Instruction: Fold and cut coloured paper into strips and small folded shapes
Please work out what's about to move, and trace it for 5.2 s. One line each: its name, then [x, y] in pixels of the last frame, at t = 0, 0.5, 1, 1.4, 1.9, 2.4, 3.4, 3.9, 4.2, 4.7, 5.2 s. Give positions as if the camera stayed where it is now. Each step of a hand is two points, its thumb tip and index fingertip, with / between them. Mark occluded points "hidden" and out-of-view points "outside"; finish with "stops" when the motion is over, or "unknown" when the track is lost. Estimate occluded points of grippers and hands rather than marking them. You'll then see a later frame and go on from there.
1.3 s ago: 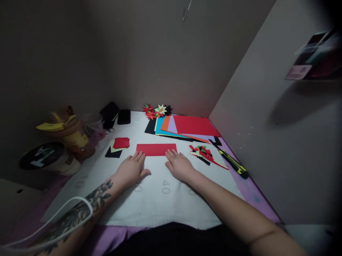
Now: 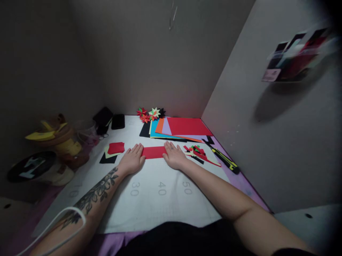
folded red paper sheet: [154, 152] [152, 152] [151, 152] [147, 150] hidden hidden [146, 150] [147, 150] [148, 151] stops
yellow and black utility knife: [223, 158] [217, 152] [189, 148] [186, 151] [186, 151] [185, 151] [184, 152] [182, 150] [180, 149] [179, 150] [176, 152]
left hand: [144, 156]/[143, 146] [143, 156]/[141, 147] [158, 156]/[157, 145] [158, 157]/[161, 147] unknown
right hand: [162, 154]/[164, 144] [220, 154]/[219, 151] [193, 152]/[189, 144] [191, 153]/[183, 146] [190, 153]/[182, 148] [189, 153]/[181, 149] [188, 154]/[179, 148] [188, 153]/[177, 147] [185, 151]/[175, 146] [184, 152]/[174, 148] [180, 152]/[172, 149]

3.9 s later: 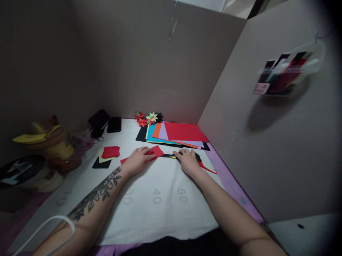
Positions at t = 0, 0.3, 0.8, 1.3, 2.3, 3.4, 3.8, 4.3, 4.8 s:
yellow and black utility knife: [178, 156] [177, 156] [176, 157] [173, 158] [170, 158] [169, 161] [167, 165] [178, 151] [175, 151]
left hand: [150, 158]/[155, 157] [146, 160]/[156, 158] [148, 161]/[152, 160] [148, 162]/[150, 160] [139, 170]/[149, 163] [139, 171]/[148, 164] [136, 175]/[147, 163] [135, 176]/[147, 157] [135, 176]/[147, 158]
right hand: [184, 159]/[174, 153] [181, 158]/[172, 152] [180, 158]/[171, 154] [177, 159]/[169, 155] [174, 158]/[166, 155] [173, 162]/[164, 158] [172, 164]/[163, 161] [184, 155]/[176, 147] [178, 152]/[170, 149]

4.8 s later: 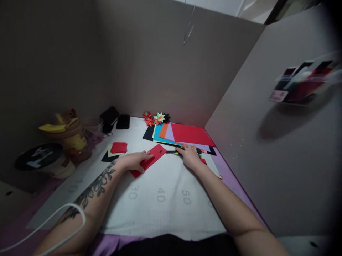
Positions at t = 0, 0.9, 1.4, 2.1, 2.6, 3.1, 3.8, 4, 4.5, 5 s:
yellow and black utility knife: [181, 152] [172, 163] [169, 164] [156, 174] [157, 179] [157, 179] [159, 179] [172, 165] [183, 150] [190, 159]
thin red paper strip: hidden hidden hidden hidden hidden [158, 158] [197, 152] stops
left hand: [141, 172]/[154, 156] [140, 174]/[154, 160] [139, 176]/[154, 161] [141, 165]/[153, 161] [145, 159]/[145, 156] [143, 160]/[143, 156] [143, 156]/[141, 157] [140, 153]/[138, 154] [142, 156]/[139, 156] [150, 164]/[153, 151]
right hand: [183, 153]/[176, 150] [175, 163]/[166, 160] [172, 165]/[164, 161] [161, 176]/[151, 173] [164, 156]/[160, 153] [175, 158]/[175, 159] [167, 179]/[162, 173] [179, 167]/[176, 163] [188, 156]/[185, 149] [197, 162]/[190, 157]

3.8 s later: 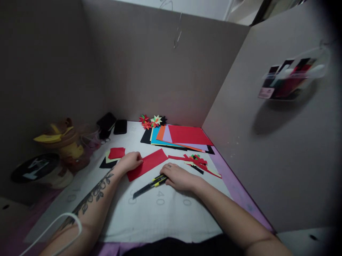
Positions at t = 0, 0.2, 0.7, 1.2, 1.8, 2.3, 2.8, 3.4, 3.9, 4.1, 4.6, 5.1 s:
folded red paper sheet: [148, 164] [144, 162] [143, 161] [151, 162] [150, 157] [150, 158] [147, 161] stops
yellow and black utility knife: [158, 182] [171, 167] [181, 151] [188, 160] [190, 160] [188, 160] [182, 159] [176, 159] [179, 161] [178, 161] [176, 163] [173, 165]
left hand: [142, 161]/[140, 161] [138, 157]/[137, 159] [141, 160]/[138, 160] [149, 168]/[151, 154] [151, 165]/[152, 153] [151, 165]/[153, 155] [147, 159]/[146, 161] [147, 158]/[155, 154] stops
right hand: [166, 182]/[161, 176] [177, 169]/[174, 165] [186, 157]/[182, 151] [195, 162]/[189, 158] [197, 163]/[193, 157] [196, 163]/[191, 159] [187, 161]/[181, 157] [180, 160]/[172, 158] [184, 163]/[176, 159] [183, 162]/[175, 159] [182, 165]/[174, 160] [179, 167]/[171, 162]

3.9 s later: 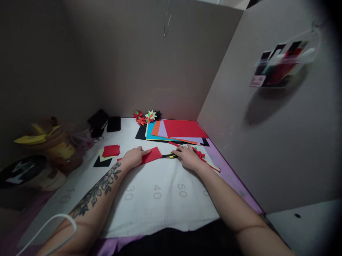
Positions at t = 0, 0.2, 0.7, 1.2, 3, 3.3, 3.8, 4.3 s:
yellow and black utility knife: [175, 155] [174, 155] [171, 157] [169, 160] [161, 161] [154, 166] [147, 181] [154, 176]
left hand: [143, 154]/[151, 150] [145, 154]/[151, 151] [146, 155]/[151, 151] [145, 154]/[151, 151] [130, 165]/[141, 158] [130, 164]/[142, 157] [135, 162]/[140, 158] [138, 159]/[135, 158]
right hand: [180, 156]/[171, 153] [178, 156]/[170, 153] [177, 158]/[169, 155] [174, 161]/[167, 157] [166, 162]/[157, 158] [160, 168]/[149, 164] [155, 180]/[143, 177] [160, 176]/[150, 174]

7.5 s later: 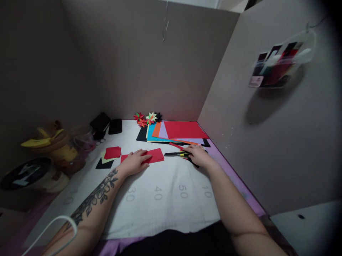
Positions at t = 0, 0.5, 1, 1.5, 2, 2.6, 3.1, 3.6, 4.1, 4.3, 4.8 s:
yellow and black utility knife: [184, 154] [183, 154] [180, 155] [173, 157] [174, 157] [175, 158] [176, 159] [174, 161] [171, 162] stops
left hand: [148, 164]/[152, 156] [149, 164]/[151, 154] [151, 161]/[150, 153] [142, 158]/[152, 154] [144, 158]/[153, 153] [144, 158]/[154, 153] [144, 158]/[154, 153] [145, 158]/[153, 153] [144, 159]/[149, 158] [144, 158]/[149, 158] [142, 162]/[147, 159]
right hand: [190, 155]/[182, 151] [188, 155]/[180, 150] [186, 156]/[178, 151] [178, 158]/[169, 154] [179, 158]/[170, 155] [180, 159]/[172, 156] [181, 160]/[173, 157] [179, 163]/[171, 159] [177, 164]/[169, 159] [177, 164]/[169, 160] [175, 162]/[167, 158]

